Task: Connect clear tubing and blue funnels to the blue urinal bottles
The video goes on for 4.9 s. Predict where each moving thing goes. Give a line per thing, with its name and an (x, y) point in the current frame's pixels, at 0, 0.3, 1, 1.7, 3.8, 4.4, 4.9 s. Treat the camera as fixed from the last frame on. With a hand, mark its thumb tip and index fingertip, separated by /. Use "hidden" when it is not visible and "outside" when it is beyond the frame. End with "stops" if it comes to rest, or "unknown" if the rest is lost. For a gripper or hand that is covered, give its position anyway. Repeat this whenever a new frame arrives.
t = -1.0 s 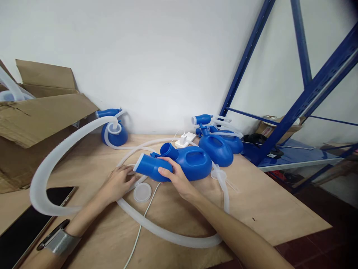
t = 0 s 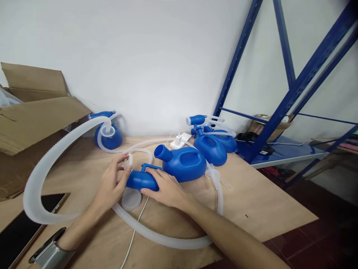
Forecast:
blue funnel with handle: (142, 179) (147, 181) (147, 181) (147, 181) (151, 175) (150, 182) (153, 186)
translucent round lid: (131, 199) (131, 199) (131, 199) (131, 199) (122, 168) (134, 180) (135, 188)
white plastic ring: (130, 161) (153, 149) (159, 151) hidden (162, 149) stops
left hand: (130, 165)/(127, 157) (157, 152)/(155, 141) (167, 154)/(162, 148) (171, 134)/(176, 134) (124, 175)/(119, 148) (133, 185)/(138, 166) (139, 195)/(143, 174)
right hand: (140, 192)/(142, 170) (156, 167)/(156, 158) (170, 161)/(176, 149) (168, 160)/(178, 152) (159, 187)/(155, 170) (149, 201)/(148, 169) (151, 205)/(147, 175)

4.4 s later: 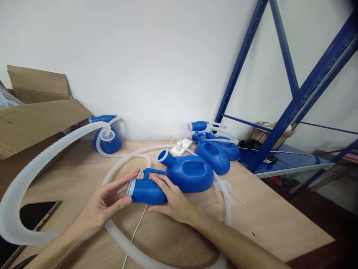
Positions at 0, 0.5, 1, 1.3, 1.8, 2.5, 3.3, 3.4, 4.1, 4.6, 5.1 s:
blue funnel with handle: (148, 191) (151, 196) (145, 195) (145, 195) (151, 208) (151, 208) (151, 209) (151, 208) (151, 209) (151, 202) (127, 173)
translucent round lid: (131, 191) (132, 200) (127, 202) (128, 211) (145, 227) (147, 229) (147, 230) (146, 230) (147, 232) (141, 216) (106, 180)
left hand: (130, 195)/(136, 174) (136, 206)/(142, 183) (131, 176)/(134, 180) (137, 184)/(134, 199) (148, 201)/(141, 216) (147, 202)/(140, 219) (146, 206)/(144, 221) (146, 206)/(143, 220) (144, 208)/(145, 218) (146, 217)/(148, 187) (114, 168)/(108, 165)
right hand: (147, 213)/(148, 177) (148, 218)/(146, 183) (148, 217)/(147, 186) (149, 199)/(151, 175) (151, 194)/(146, 176) (146, 211)/(146, 182) (147, 211)/(146, 183) (149, 206)/(146, 182) (152, 206)/(146, 182) (152, 194)/(151, 178) (183, 162)/(182, 153)

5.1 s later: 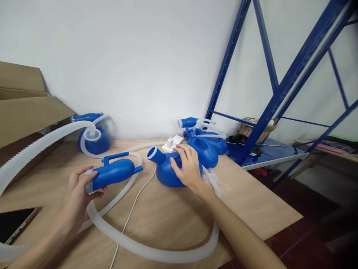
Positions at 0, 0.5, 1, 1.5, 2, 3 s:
blue funnel with handle: (114, 173) (112, 179) (101, 166) (84, 166) (93, 162) (104, 167)
clear corrugated tube with cap: (165, 256) (165, 256) outside outside outside outside
translucent round lid: (89, 182) (87, 184) (86, 184) (73, 183) (77, 180) (77, 183)
left hand: (99, 168)/(93, 166) (97, 170)/(100, 170) (90, 172)/(73, 176) (68, 172)/(57, 180) (85, 170)/(68, 174) (84, 175)/(77, 170)
right hand: (172, 159)/(171, 150) (201, 162)/(208, 155) (212, 173)/(216, 174) (209, 167)/(211, 162) (203, 186)/(207, 182) (176, 151)/(175, 144)

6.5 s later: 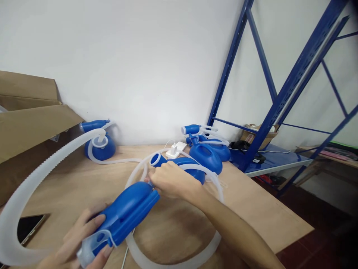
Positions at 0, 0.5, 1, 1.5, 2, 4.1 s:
blue funnel with handle: hidden hidden (109, 191) (110, 188) (105, 191) (78, 175)
clear corrugated tube with cap: (187, 263) (158, 258) (198, 255) (197, 259) outside (132, 156)
translucent round lid: hidden hidden (80, 215) (83, 211) (77, 214) (63, 183)
right hand: (153, 180)/(156, 183) (154, 175)/(147, 157) (143, 168)/(131, 178) (144, 172)/(145, 183) (139, 173)/(144, 183) (193, 164)/(194, 162)

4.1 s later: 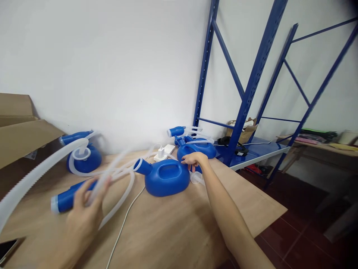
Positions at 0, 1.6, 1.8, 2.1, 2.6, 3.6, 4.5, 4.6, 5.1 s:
blue urinal bottle: (167, 178) (167, 178) (162, 185) (162, 187) (163, 191) (166, 193) (169, 194) stops
clear corrugated tube with cap: (115, 164) (98, 204) (90, 208) (52, 195) (65, 195) (80, 194) (74, 198) (72, 199) (80, 204)
left hand: (95, 201)/(106, 180) (119, 151)/(117, 135) (117, 152)/(115, 143) (131, 162)/(128, 164) (135, 159)/(141, 158) (131, 161)/(138, 160) (147, 172)/(143, 161) (147, 171)/(144, 161) (149, 175)/(141, 163)
right hand: (179, 164)/(181, 162) (150, 166)/(146, 154) (152, 177)/(153, 169) (150, 179)/(158, 170) (149, 183)/(160, 176) (151, 185)/(161, 177) (153, 183)/(163, 177) stops

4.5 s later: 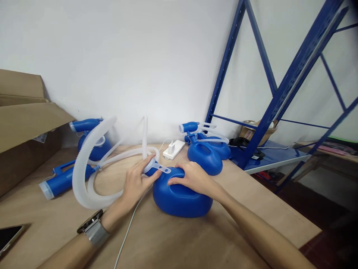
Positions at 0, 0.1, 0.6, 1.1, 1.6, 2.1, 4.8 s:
blue funnel with handle: (64, 182) (64, 182) (64, 182) (64, 182) (64, 182) (64, 182) (81, 152)
blue urinal bottle: (182, 195) (182, 195) (183, 195) (183, 196) (185, 195) (182, 199) (179, 125)
clear corrugated tube with cap: (81, 191) (79, 191) (87, 197) (78, 194) (74, 183) (79, 185) (80, 213)
left hand: (159, 168)/(155, 155) (159, 168)/(155, 155) (162, 173)/(152, 157) (162, 171)/(154, 156) (161, 157)/(164, 157) (160, 161)/(159, 162) (105, 151)/(97, 146)
right hand: (165, 182)/(175, 176) (165, 182)/(175, 176) (166, 180)/(175, 173) (166, 181)/(176, 174) (167, 158)/(173, 167) (163, 169)/(161, 168) (184, 110)/(186, 104)

